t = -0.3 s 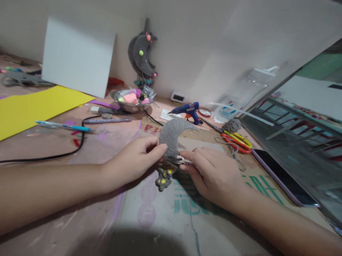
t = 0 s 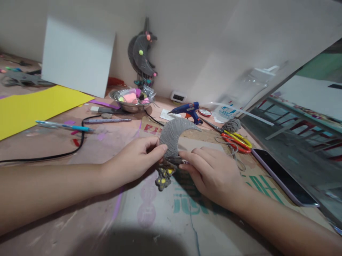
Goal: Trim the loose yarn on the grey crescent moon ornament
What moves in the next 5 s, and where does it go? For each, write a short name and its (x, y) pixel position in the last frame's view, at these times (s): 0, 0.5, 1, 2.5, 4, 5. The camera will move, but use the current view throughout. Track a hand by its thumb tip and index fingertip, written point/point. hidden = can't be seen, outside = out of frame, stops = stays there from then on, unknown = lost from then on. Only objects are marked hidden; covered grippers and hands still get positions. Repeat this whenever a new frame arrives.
grey yarn crescent moon ornament: (169, 139) (169, 139) (169, 140) (169, 140) (170, 131) (167, 133)
small metal thread snips: (181, 161) (182, 161) (181, 160) (181, 160) (195, 160) (197, 158)
left hand: (168, 146)/(161, 159) (168, 145)/(162, 158) (169, 146)/(161, 159) (167, 145)/(162, 157) (173, 151)/(167, 159) (171, 157)/(177, 158)
right hand: (184, 164)/(182, 158) (185, 164)/(183, 156) (184, 164)/(182, 158) (187, 164)/(183, 157) (181, 160)/(182, 163) (182, 157)/(183, 163)

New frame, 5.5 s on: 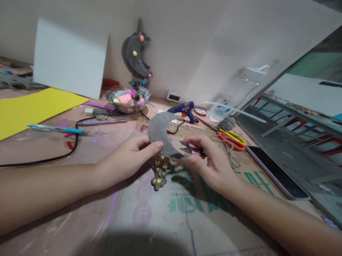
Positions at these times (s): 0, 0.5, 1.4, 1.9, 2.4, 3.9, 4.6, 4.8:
grey yarn crescent moon ornament: (158, 133) (158, 133) (154, 123) (156, 125) (154, 124) (160, 129) stops
small metal thread snips: (192, 149) (181, 157) (183, 135) (181, 145) (181, 145) (190, 153) stops
left hand: (165, 143)/(160, 156) (164, 144)/(160, 156) (159, 134)/(158, 146) (158, 134)/(166, 139) (156, 131)/(157, 143) (167, 146)/(167, 153) (168, 146)/(166, 152) (168, 150)/(166, 151)
right hand: (185, 155)/(183, 144) (183, 160)/(180, 154) (186, 141)/(182, 131) unknown

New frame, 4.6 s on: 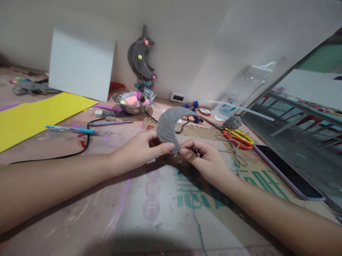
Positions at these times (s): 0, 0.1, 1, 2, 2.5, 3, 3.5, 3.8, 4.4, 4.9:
grey yarn crescent moon ornament: (166, 129) (166, 128) (164, 130) (162, 124) (164, 125) (164, 130) (163, 131) (167, 136) stops
small metal thread snips: (196, 150) (196, 150) (196, 150) (200, 147) (200, 146) (199, 150) (205, 132) (196, 159) (191, 159) (190, 162)
left hand: (175, 144)/(172, 150) (175, 148)/(173, 149) (169, 135)/(160, 148) (171, 139)/(163, 153) (174, 142)/(169, 155) (173, 140)/(163, 157) (172, 140)/(164, 153) (175, 145)/(171, 157) (175, 146)/(168, 158) (172, 144)/(169, 156)
right hand: (179, 150)/(181, 155) (180, 149)/(181, 155) (180, 150)/(182, 155) (181, 148)/(177, 144) (179, 152)/(174, 146) (177, 157)/(179, 155) (205, 141)/(195, 128) (196, 166)/(187, 154) (194, 165)/(186, 153) (196, 163)/(188, 156)

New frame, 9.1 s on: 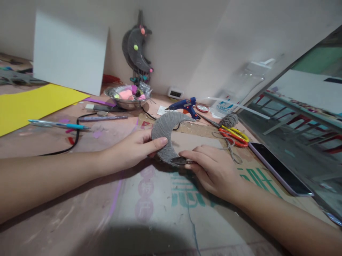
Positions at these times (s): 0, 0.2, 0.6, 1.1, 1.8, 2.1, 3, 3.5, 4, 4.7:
small metal thread snips: (183, 161) (183, 161) (185, 159) (194, 161) (197, 157) (194, 159) (194, 157) (196, 158) (196, 156) (187, 160)
left hand: (168, 141)/(163, 152) (168, 140)/(164, 152) (169, 140)/(163, 153) (175, 153)/(173, 153) (171, 151)/(167, 160) (172, 158)/(166, 163) (175, 155)/(170, 165) (176, 154)/(159, 166) (175, 151)/(159, 163) (172, 153)/(167, 163)
right hand: (189, 164)/(181, 156) (188, 163)/(182, 156) (191, 162)/(183, 154) (180, 163)/(182, 167) (184, 159)/(184, 163) (182, 161)/(181, 164) (179, 164)/(179, 162) (177, 167)/(181, 168) (183, 166)/(183, 163) (193, 162)/(187, 155)

